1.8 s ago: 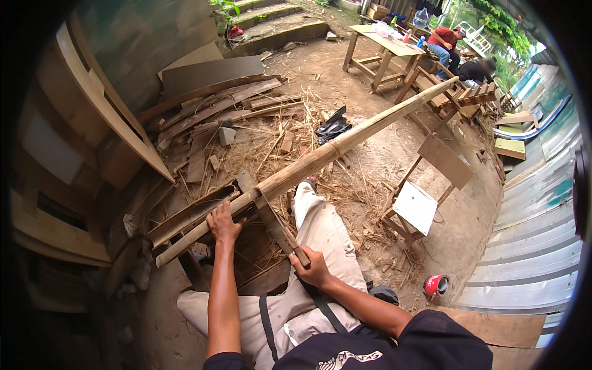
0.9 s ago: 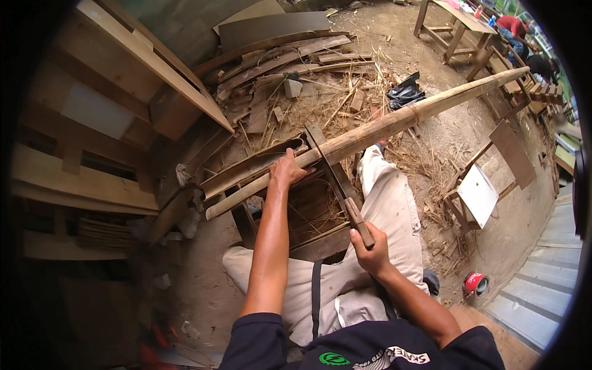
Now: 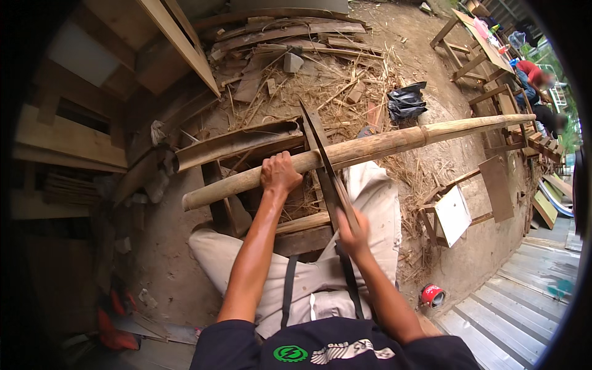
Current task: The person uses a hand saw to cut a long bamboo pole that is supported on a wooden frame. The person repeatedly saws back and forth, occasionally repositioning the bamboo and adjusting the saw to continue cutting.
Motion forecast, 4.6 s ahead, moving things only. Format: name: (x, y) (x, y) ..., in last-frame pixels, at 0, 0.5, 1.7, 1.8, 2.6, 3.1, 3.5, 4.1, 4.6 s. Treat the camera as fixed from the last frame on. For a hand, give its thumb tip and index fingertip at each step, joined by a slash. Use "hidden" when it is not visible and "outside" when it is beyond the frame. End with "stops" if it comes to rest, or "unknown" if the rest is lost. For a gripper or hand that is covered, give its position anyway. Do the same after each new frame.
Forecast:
long bamboo pole: (368, 148) (370, 153) (371, 155) (371, 156) (371, 170) (371, 172) (369, 172) (375, 168) (374, 155)
hand saw with wooden handle: (331, 172) (366, 202) (348, 202) (347, 200) (339, 197) (331, 186) (334, 192) (363, 158) (345, 203)
left hand: (289, 169)/(285, 161) (300, 172)/(290, 161) (309, 156)/(293, 168) (309, 156)/(293, 169) (311, 172)/(298, 179) (304, 178)/(300, 185) (303, 175)/(300, 181) (302, 171)/(296, 177) (295, 144)/(290, 152)
right hand: (337, 208)/(336, 213) (370, 271)/(371, 273) (358, 252)/(357, 254) (358, 248)/(356, 251) (352, 239)/(350, 248) (342, 239)/(343, 245) (347, 242)/(346, 250) (359, 214)/(358, 219) (353, 259)/(354, 260)

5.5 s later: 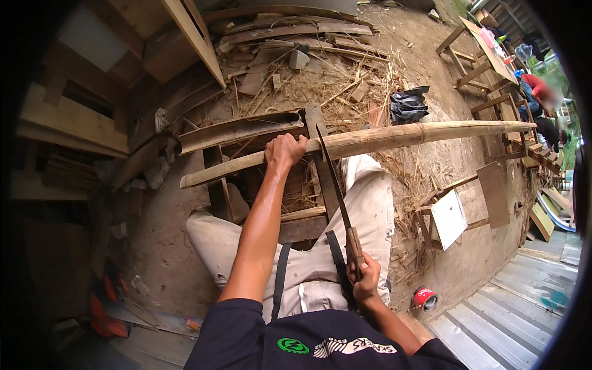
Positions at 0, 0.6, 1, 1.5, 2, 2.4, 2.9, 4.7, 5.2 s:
long bamboo pole: (366, 141) (368, 145) (370, 150) (373, 163) (380, 160) (377, 161) (375, 162) (376, 167) (371, 166)
hand saw with wooden handle: (340, 203) (327, 160) (350, 166) (343, 179) (349, 175) (353, 174) (350, 174) (331, 192) (332, 181)
left hand: (301, 137)/(289, 147) (300, 146)/(292, 154) (303, 156)/(297, 155) (310, 179)/(299, 167) (304, 170)/(290, 167) (309, 176)/(295, 165) (326, 178)/(314, 161) (312, 160)/(304, 172) (312, 160)/(306, 171)
right hand: (360, 256)/(348, 261) (351, 200)/(341, 210) (371, 215)/(355, 222) (350, 226)/(348, 232) (351, 223)/(346, 227) (354, 222)/(349, 228) (352, 222)/(348, 228) (338, 236)/(336, 237) (346, 236)/(343, 241)

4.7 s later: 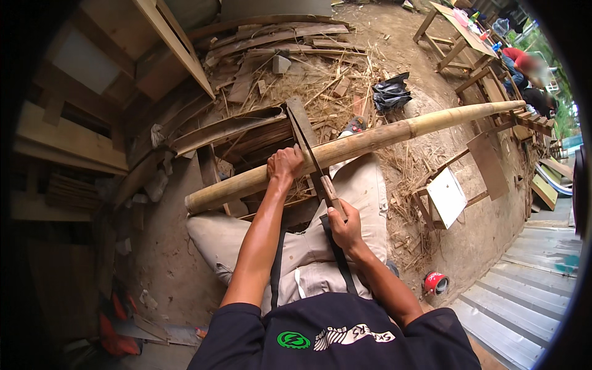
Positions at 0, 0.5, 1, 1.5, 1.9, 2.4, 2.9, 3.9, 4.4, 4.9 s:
long bamboo pole: (360, 143) (354, 143) (355, 143) (356, 143) (356, 143) (359, 143) (357, 139) (354, 127) (351, 124) (349, 124)
hand saw with wooden handle: (317, 168) (316, 158) (314, 155) (316, 160) (316, 159) (349, 129) (335, 171) (324, 168) (321, 160) (320, 166)
left hand: (298, 145)/(292, 158) (298, 145)/(294, 157) (297, 143)/(293, 156) (298, 145)/(294, 158) (295, 147)/(292, 160) (296, 146)/(294, 158) (296, 142)/(292, 152) (289, 126)/(283, 137) stops
right hand: (330, 210)/(328, 213) (337, 208)/(335, 215) (333, 207)/(332, 211) (335, 204)/(333, 209) (328, 202)/(328, 210) (351, 197)/(348, 201) (340, 216)/(343, 223) (334, 217)/(338, 222) (334, 206)/(333, 216) (334, 207)/(336, 217)

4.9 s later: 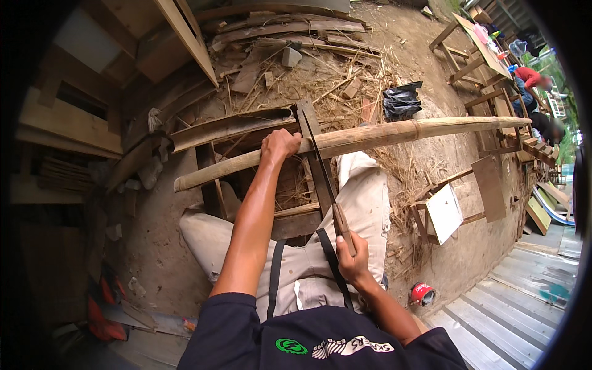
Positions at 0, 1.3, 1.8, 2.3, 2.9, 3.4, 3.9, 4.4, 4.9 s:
long bamboo pole: (361, 138) (364, 153) (365, 157) (362, 160) (364, 160) (364, 151) (363, 136) (361, 135) (362, 140)
hand saw with wooden handle: (328, 185) (341, 188) (343, 197) (327, 183) (331, 161) (343, 185) (336, 181) (337, 199) (336, 199)
left hand: (296, 135)/(284, 143) (302, 161)/(294, 157) (301, 155)/(292, 161) (305, 158)/(298, 166) (302, 158)/(297, 168) (297, 141)/(291, 148) (297, 137)/(288, 143) (291, 132)/(285, 145) (292, 143)/(288, 150)
right hand: (338, 230)/(338, 240) (342, 238)/(346, 235) (347, 239)/(353, 233) (341, 221)/(341, 223) (347, 194)/(342, 206) (355, 226)/(350, 236) (348, 227)/(346, 232) (348, 238)/(345, 243) (349, 251)/(348, 260)

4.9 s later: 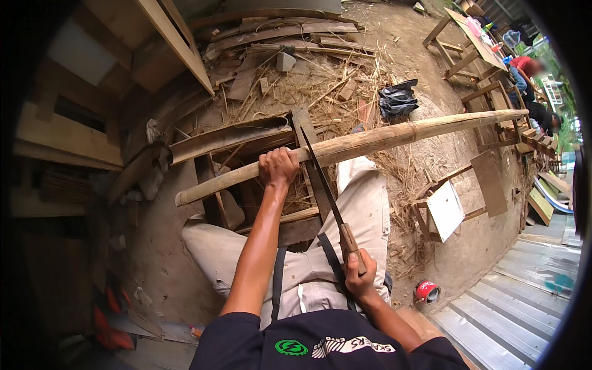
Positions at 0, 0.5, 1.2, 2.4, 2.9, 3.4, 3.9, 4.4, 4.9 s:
hand saw with wooden handle: (334, 205) (359, 188) (362, 197) (275, 207) (282, 205) stops
left hand: (290, 150)/(286, 157) (287, 176)/(287, 154) (249, 163)/(243, 155) (222, 213)/(220, 211) (249, 153)/(257, 167) (262, 145)/(260, 151) (243, 169)/(255, 159) (190, 205)/(208, 172) (189, 195)/(200, 176)
right hand: (350, 255)/(349, 263) (355, 238)/(361, 241) (334, 261)/(338, 243) (320, 199)/(320, 180) (309, 151)/(332, 125) (311, 156)/(329, 130) (318, 173)/(322, 135) (318, 170)/(317, 139) (294, 117)/(303, 100)

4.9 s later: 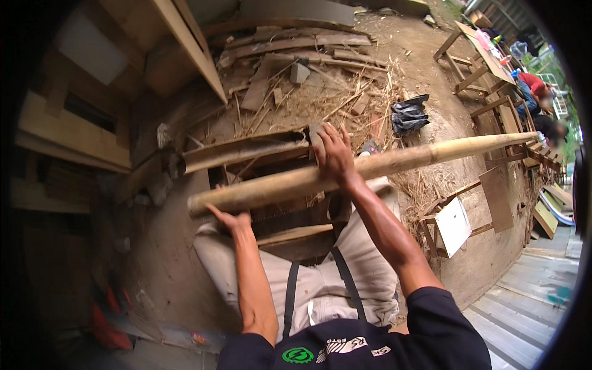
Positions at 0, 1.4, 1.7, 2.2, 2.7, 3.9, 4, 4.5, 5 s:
hand saw with wooden handle: (296, 220) (302, 222) (316, 228) (429, 246) (347, 207) (356, 243) (345, 198) (337, 179) (333, 166)
left hand: (202, 206)/(213, 187) (294, 163)/(287, 163) (284, 171)/(279, 165) (306, 165)/(297, 169) (312, 164)/(301, 172) (305, 162)/(299, 170) (307, 167)/(301, 175) (307, 169)/(303, 176) (305, 160)/(296, 167)
right hand: (313, 134)/(323, 117) (329, 226)/(331, 216) (348, 223)/(348, 216) (463, 255)/(461, 255) (355, 243)/(361, 242) (356, 261)/(356, 264) (349, 235)/(349, 236) (339, 212)/(342, 217) (334, 211)/(335, 219)

